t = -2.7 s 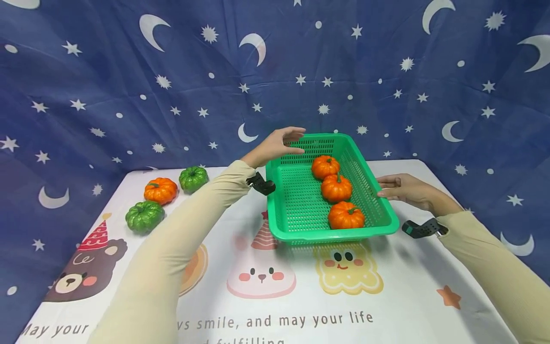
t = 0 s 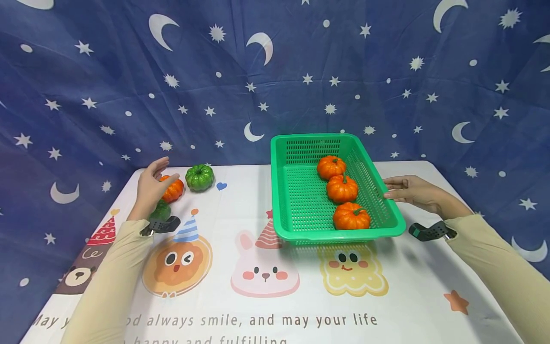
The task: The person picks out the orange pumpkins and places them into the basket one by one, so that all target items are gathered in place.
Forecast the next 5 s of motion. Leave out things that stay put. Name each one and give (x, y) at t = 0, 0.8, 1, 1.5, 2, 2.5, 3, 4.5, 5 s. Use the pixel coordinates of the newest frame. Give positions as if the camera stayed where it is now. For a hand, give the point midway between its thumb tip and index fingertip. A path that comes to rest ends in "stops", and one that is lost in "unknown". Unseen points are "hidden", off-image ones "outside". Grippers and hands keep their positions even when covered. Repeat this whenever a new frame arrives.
small orange pumpkin: (170, 188) (170, 188) (170, 188) (170, 188) (170, 189) (170, 188) (172, 188) (180, 190) (181, 191)
left hand: (171, 165) (163, 171) (163, 173) (162, 177) (163, 178) (165, 180) (168, 185) (173, 191) (174, 192)

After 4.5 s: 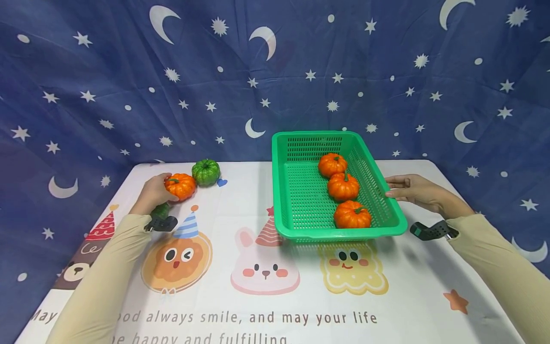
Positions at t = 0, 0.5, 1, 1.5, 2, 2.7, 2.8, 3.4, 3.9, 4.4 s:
small orange pumpkin: (180, 186) (181, 187) (182, 187) (182, 186) (184, 185) (183, 183) (183, 183) (191, 175) (200, 160) (214, 150)
left hand: (173, 187) (174, 188) (175, 187) (175, 186) (178, 183) (178, 182) (178, 182) (185, 173) (194, 159) (208, 148)

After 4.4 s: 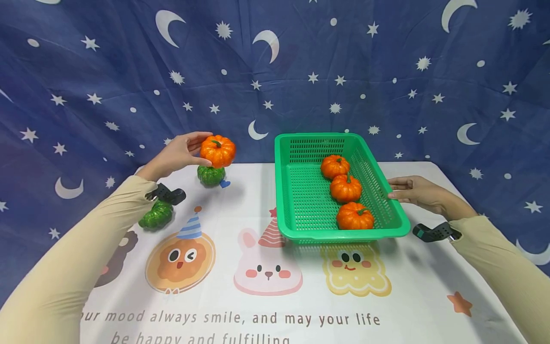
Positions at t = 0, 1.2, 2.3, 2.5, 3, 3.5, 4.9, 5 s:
small orange pumpkin: (217, 151) (269, 153) (316, 171) (320, 177) (328, 191) (328, 199) (325, 204) (325, 203)
left hand: (212, 149) (264, 149) (312, 165) (318, 172) (326, 186) (327, 193) (321, 196) (321, 196)

